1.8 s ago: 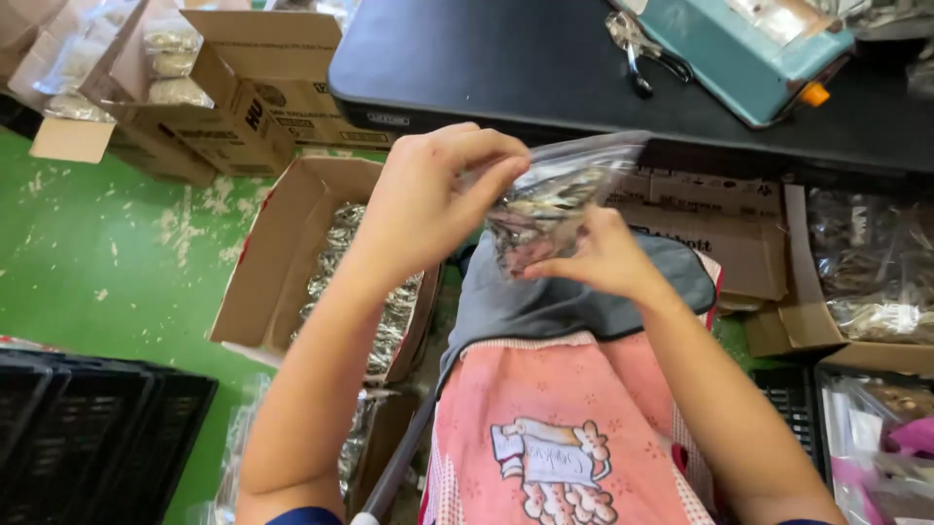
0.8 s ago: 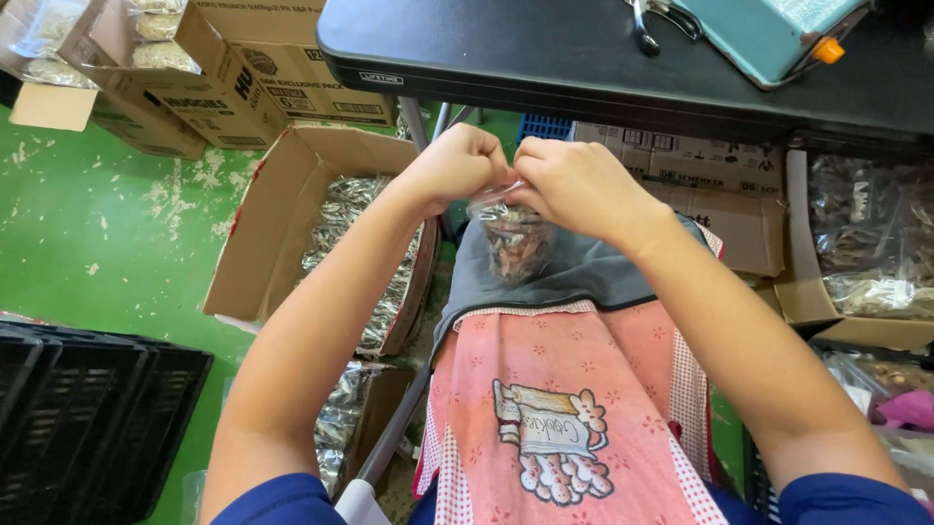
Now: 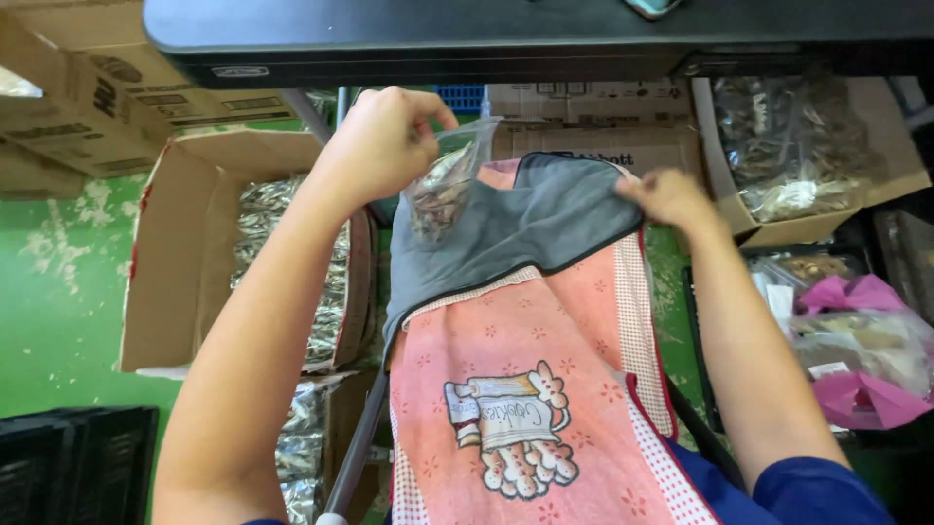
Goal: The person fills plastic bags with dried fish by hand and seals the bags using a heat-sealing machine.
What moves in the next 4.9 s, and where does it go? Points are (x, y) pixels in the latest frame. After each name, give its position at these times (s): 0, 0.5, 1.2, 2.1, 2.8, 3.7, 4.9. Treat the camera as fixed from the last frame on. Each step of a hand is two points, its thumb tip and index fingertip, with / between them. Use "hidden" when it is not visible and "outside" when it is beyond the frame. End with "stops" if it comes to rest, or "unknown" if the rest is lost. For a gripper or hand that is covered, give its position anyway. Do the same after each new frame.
clear bag of dried fish: (442, 187) (444, 198) (423, 189) (438, 189) (442, 186) (423, 182) (426, 183)
gray and yellow cloth: (518, 222) (453, 239) (419, 252) (438, 245) (447, 242) (447, 256) (451, 234)
left hand: (413, 137)/(451, 139) (434, 143)/(467, 141) (421, 137)/(419, 128) (442, 147)/(444, 131) (441, 145)/(436, 133) (424, 97)/(420, 90) (404, 137)/(401, 132)
right hand: (613, 183)/(634, 198) (513, 189)/(518, 159) (443, 141)/(436, 105) (452, 135)/(454, 103) (445, 143)/(444, 98) (469, 206)/(457, 166) (461, 153)/(443, 109)

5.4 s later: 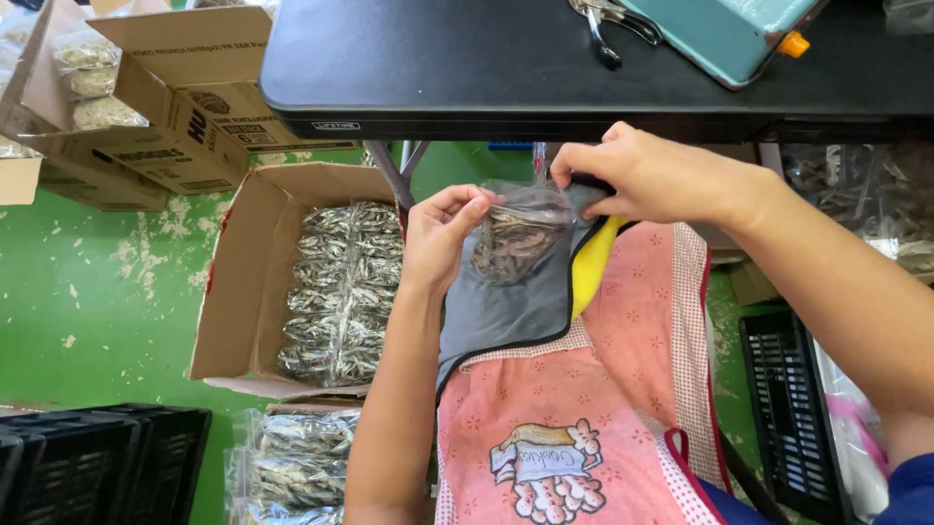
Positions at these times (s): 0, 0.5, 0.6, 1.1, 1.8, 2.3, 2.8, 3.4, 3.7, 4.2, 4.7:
clear bag of dried fish: (515, 236) (472, 260) (487, 294) (510, 284) (540, 284) (495, 279) (488, 287) (493, 287) (497, 290) (493, 284) (493, 283)
gray and yellow cloth: (533, 292) (576, 283) (570, 243) (579, 262) (601, 263) stops
left hand: (487, 196)/(485, 192) (548, 275)/(551, 272) (566, 307)/(572, 304) (524, 326)/(540, 283) (545, 321)/(571, 285) (511, 335)/(509, 311) (509, 360)/(515, 298) (513, 348)/(524, 283) (517, 348)/(528, 283) (522, 343)/(529, 279) (525, 341)/(525, 277)
right hand: (592, 219)/(563, 177) (579, 237)/(559, 239) (546, 271)/(540, 257) (655, 217)/(665, 200) (729, 266)/(742, 259) (433, 304)/(435, 290) (430, 293)/(445, 280) (530, 260)/(535, 257) (543, 299)/(542, 298) (531, 282)/(532, 280) (516, 271)/(522, 273)

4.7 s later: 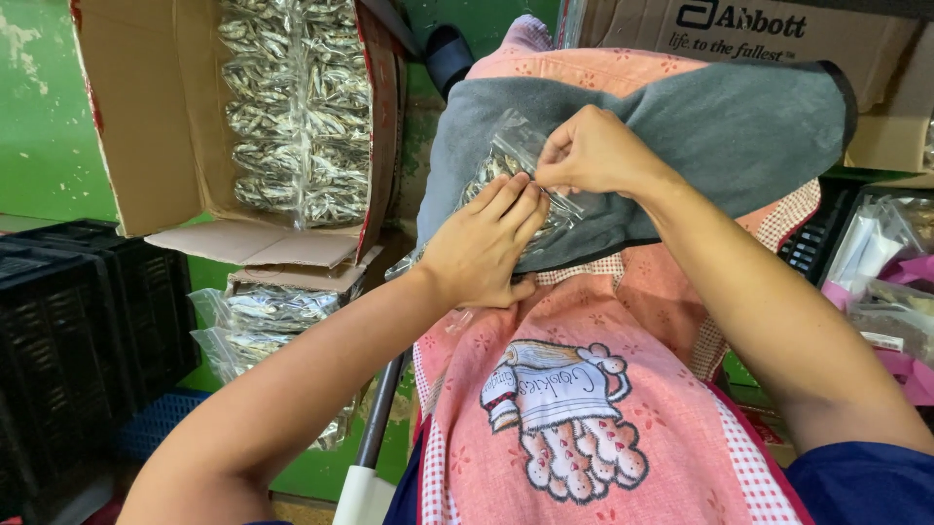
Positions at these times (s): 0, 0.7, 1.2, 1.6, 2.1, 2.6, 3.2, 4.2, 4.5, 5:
clear bag of dried fish: (499, 197) (490, 194) (478, 204) (527, 251) outside hidden hidden hidden hidden hidden
left hand: (531, 283)/(546, 198) (538, 278)/(537, 190) (540, 284)/(549, 213) (541, 287)/(522, 230) (726, 287)/(775, 83) unknown
right hand: (534, 181)/(542, 182) (506, 151)/(509, 155) (444, 127)/(452, 110) (516, 169)/(518, 167) unknown

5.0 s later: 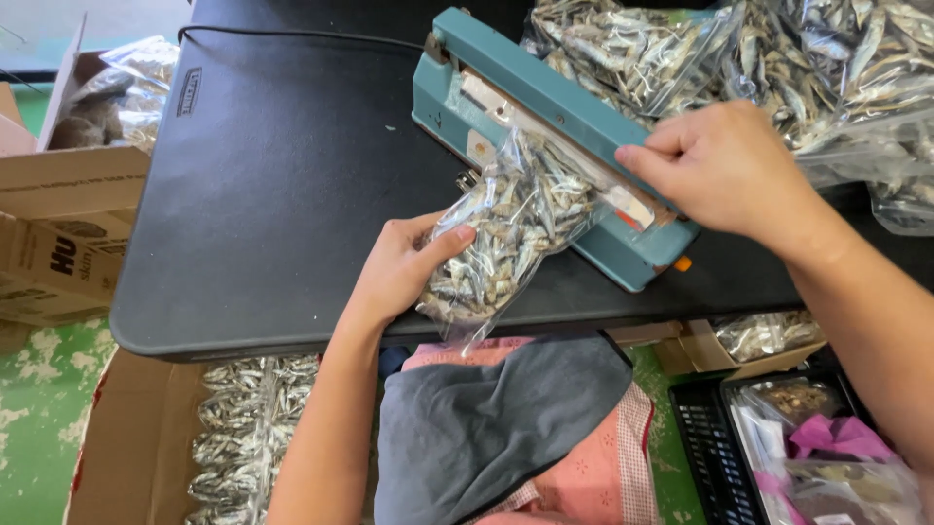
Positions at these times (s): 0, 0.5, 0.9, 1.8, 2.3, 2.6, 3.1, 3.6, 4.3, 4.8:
clear bag of dried fish: (504, 233) (508, 225) (509, 227) (617, 342) outside (892, 116) (850, 108) hidden hidden hidden
left hand: (473, 228)/(460, 254) (472, 221)/(485, 214) (480, 231)/(482, 212) (542, 369)/(543, 311) (517, 243)/(511, 279) (487, 232)/(485, 270) (494, 237)/(489, 273) (447, 321)/(448, 354) (205, 457)/(219, 458) (237, 470)/(234, 480)
right hand: (627, 148)/(699, 180) (634, 147)/(683, 192) (656, 138)/(696, 198) (740, 259)/(712, 230) outside (792, 109)/(787, 86) (750, 164)/(771, 95) (526, 329)/(513, 334) (255, 448)/(250, 432) (271, 434)/(271, 418)

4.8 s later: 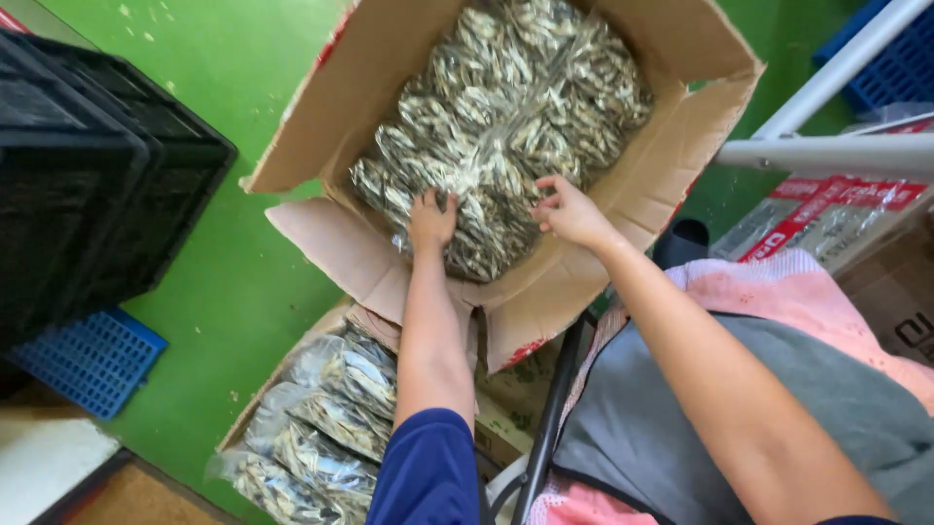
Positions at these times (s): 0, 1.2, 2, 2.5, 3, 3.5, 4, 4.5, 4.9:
bunch of bags of dried fish: (460, 204) (475, 177) hidden hidden hidden hidden hidden hidden hidden
left hand: (454, 195)/(435, 192) (528, 143)/(499, 170) outside/(642, 523) unknown
right hand: (538, 213)/(540, 186) (552, 229)/(550, 202) outside unknown

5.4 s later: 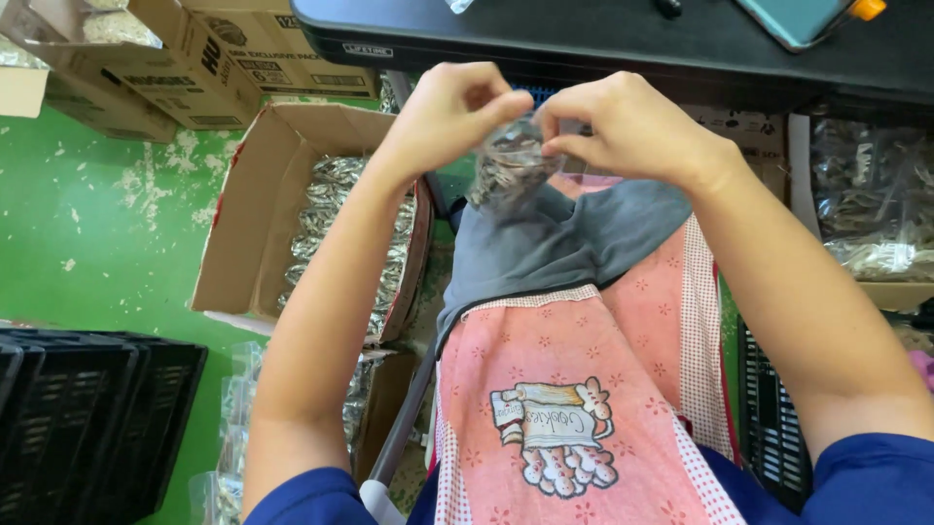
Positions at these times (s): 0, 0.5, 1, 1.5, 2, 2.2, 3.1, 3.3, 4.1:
clear bag of dried fish: (514, 163) (525, 181) (482, 201) (505, 245) (503, 213) (504, 219) (504, 231) (503, 230) (510, 227)
left hand: (517, 101)/(510, 115) (542, 156)/(539, 136) (540, 182)/(540, 170) (524, 275)/(536, 224) (443, 207)/(477, 205) (440, 237)/(469, 226) (529, 279)/(531, 218) stops
right hand: (553, 153)/(555, 153) (549, 132)/(565, 137) (571, 137)/(559, 166) (528, 212)/(518, 212) (438, 241)/(455, 237) (446, 241)/(461, 233) (555, 238)/(552, 230) (546, 235)/(553, 235) (533, 216)/(533, 211)

